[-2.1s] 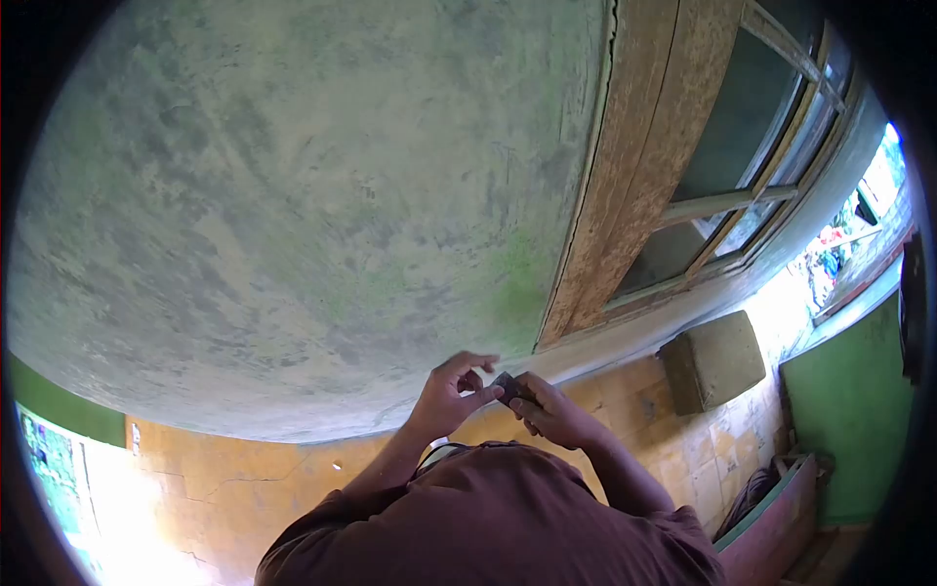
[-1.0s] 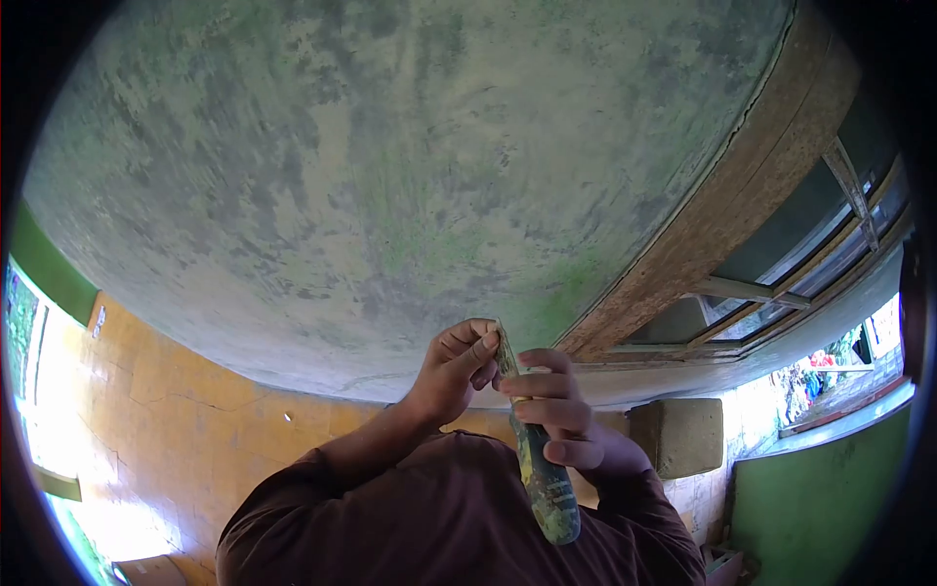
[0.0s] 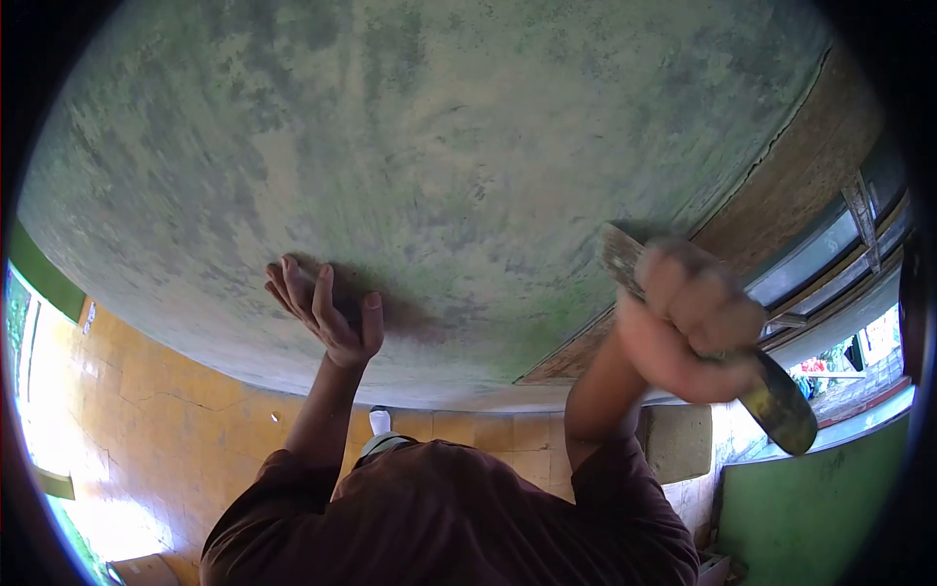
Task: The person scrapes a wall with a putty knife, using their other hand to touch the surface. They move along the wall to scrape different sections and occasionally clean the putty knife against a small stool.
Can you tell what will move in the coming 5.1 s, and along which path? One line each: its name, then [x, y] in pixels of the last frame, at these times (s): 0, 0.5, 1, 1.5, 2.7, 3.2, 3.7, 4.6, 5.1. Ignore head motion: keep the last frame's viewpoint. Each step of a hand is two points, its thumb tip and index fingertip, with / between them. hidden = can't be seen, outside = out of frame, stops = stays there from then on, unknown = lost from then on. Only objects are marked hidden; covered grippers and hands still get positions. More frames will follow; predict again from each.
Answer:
putty knife with dark and yellow handle: [706, 334] [698, 325] [698, 321] [704, 346] [702, 355] [693, 330] [698, 348] [719, 370] [501, 430]
right hand: [765, 407]/[712, 370] [750, 364]/[700, 339] [768, 377]/[714, 357] [763, 371]/[700, 352] [766, 415]/[710, 378] [758, 383]/[697, 348] [760, 420]/[710, 373] [763, 396]/[707, 368] [472, 427]/[472, 430]

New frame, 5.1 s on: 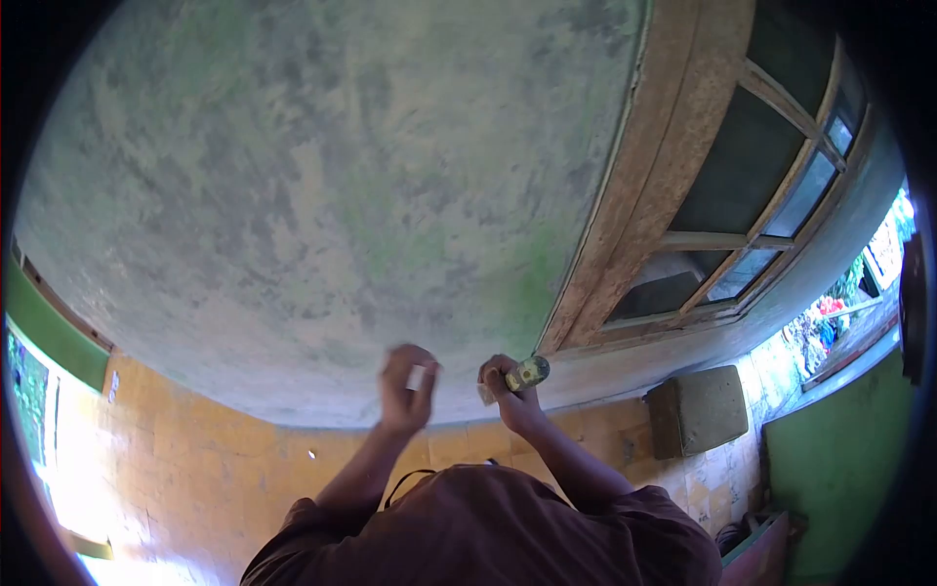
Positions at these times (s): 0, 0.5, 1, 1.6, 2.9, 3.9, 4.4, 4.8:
putty knife with dark and yellow handle: [512, 378] [481, 478] [478, 453] [476, 414] [469, 374] [468, 398] [470, 381] [466, 388]
left hand: [433, 367]/[434, 359] [467, 454]/[480, 450] [469, 432]/[479, 438] [477, 402]/[490, 419] [474, 359]/[476, 380] [475, 385]/[475, 407] [477, 363]/[478, 385] [476, 366]/[476, 388]
right hand: [485, 378]/[487, 384] [455, 478]/[466, 441] [570, 442]/[567, 412] [572, 288]/[576, 253] [544, 285]/[540, 271] stops

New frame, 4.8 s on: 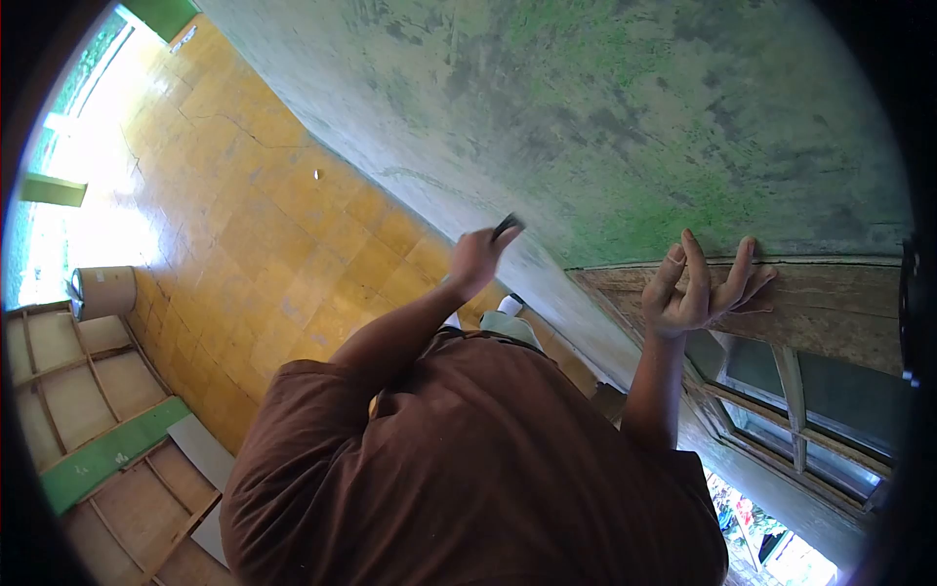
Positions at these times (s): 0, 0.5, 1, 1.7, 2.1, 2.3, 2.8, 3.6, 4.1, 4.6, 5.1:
putty knife with dark and yellow handle: [493, 237] [509, 230] [505, 235] [515, 230] [514, 227] [489, 249] [508, 239] [501, 243] [519, 239] [518, 242] [494, 261]
left hand: [523, 229]/[501, 246] [532, 221]/[509, 242] [523, 227]/[504, 248] [532, 222]/[518, 248] [534, 220]/[517, 244] [510, 239]/[493, 263] [527, 228]/[514, 255] [519, 239]/[504, 265] [531, 226]/[521, 258] [538, 237]/[522, 267] [522, 254]/[498, 269]

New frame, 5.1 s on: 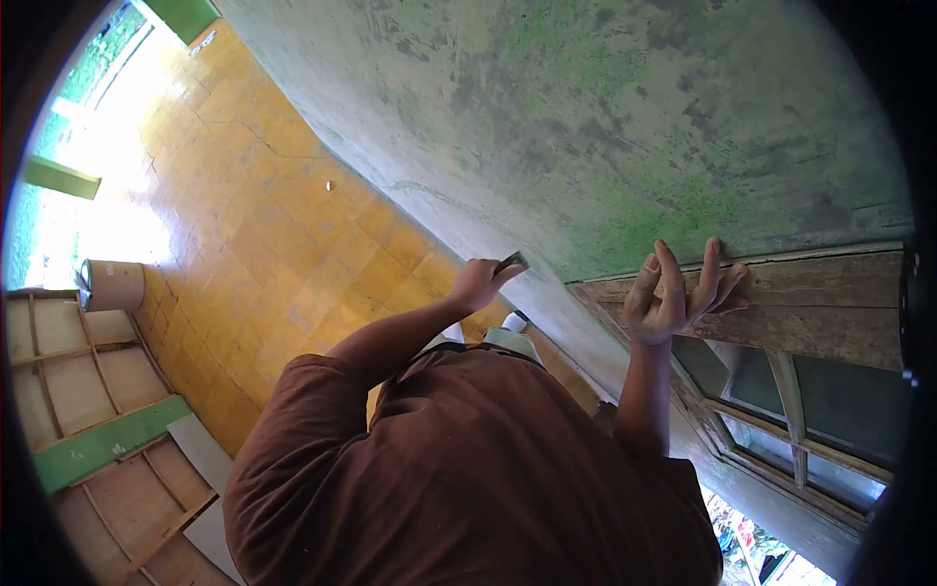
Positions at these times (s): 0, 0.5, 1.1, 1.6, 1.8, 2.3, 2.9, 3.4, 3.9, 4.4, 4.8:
putty knife with dark and yellow handle: [495, 271] [492, 261] [507, 242] [487, 253] [507, 240] [509, 243] [480, 261] [481, 253] [483, 278] [528, 314] [556, 350]
left hand: [522, 264]/[499, 280] [521, 262]/[496, 269] [536, 246]/[505, 254] [516, 256]/[487, 263] [535, 246]/[502, 252] [539, 247]/[509, 252] [511, 258]/[488, 264] [510, 251]/[486, 260] [495, 285]/[483, 294] [533, 314]/[537, 304] [564, 349]/[567, 335]
right hand: [656, 259]/[658, 245] [655, 259]/[656, 246] [654, 258]/[655, 244] [651, 259]/[654, 243] [650, 260]/[652, 245] [649, 256]/[651, 244] [649, 258]/[649, 245] [648, 258]/[646, 244] [635, 277]/[638, 260] [535, 328]/[543, 300] [560, 353]/[551, 348]

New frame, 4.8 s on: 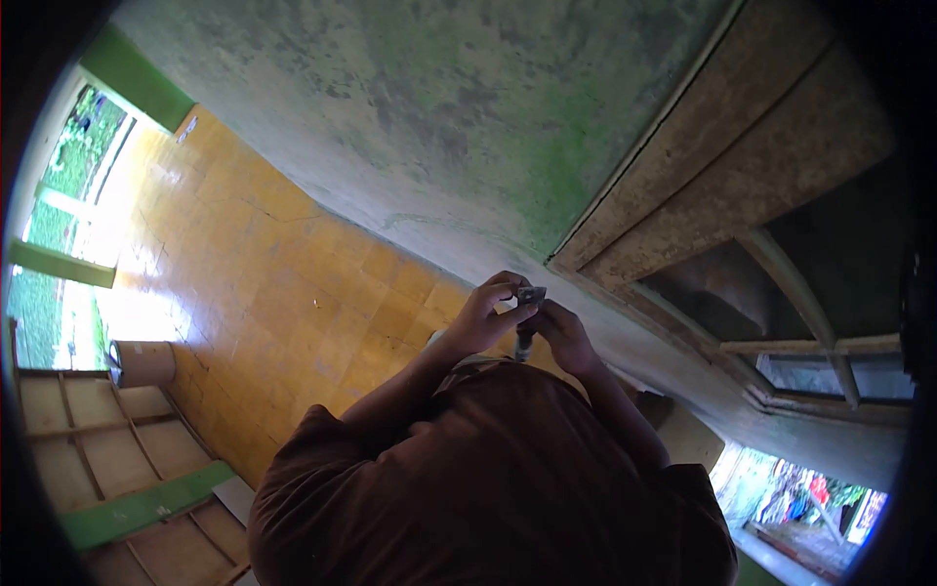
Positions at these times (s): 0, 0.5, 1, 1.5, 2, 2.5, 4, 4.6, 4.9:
putty knife with dark and yellow handle: [527, 315] [444, 267] [468, 273] [493, 264] [496, 247] [501, 252] [500, 242] [492, 259] [496, 252]
left hand: [532, 311]/[533, 297] [413, 263]/[416, 255] [301, 130]/[297, 119] [317, 56]/[289, 28] stops
right hand: [533, 318]/[525, 316] [441, 266]/[437, 277] [473, 258]/[463, 270] [496, 252]/[488, 265] [491, 237]/[486, 251] [500, 239]/[494, 253] [497, 235]/[493, 248] [490, 244]/[486, 257] [493, 241]/[482, 254]

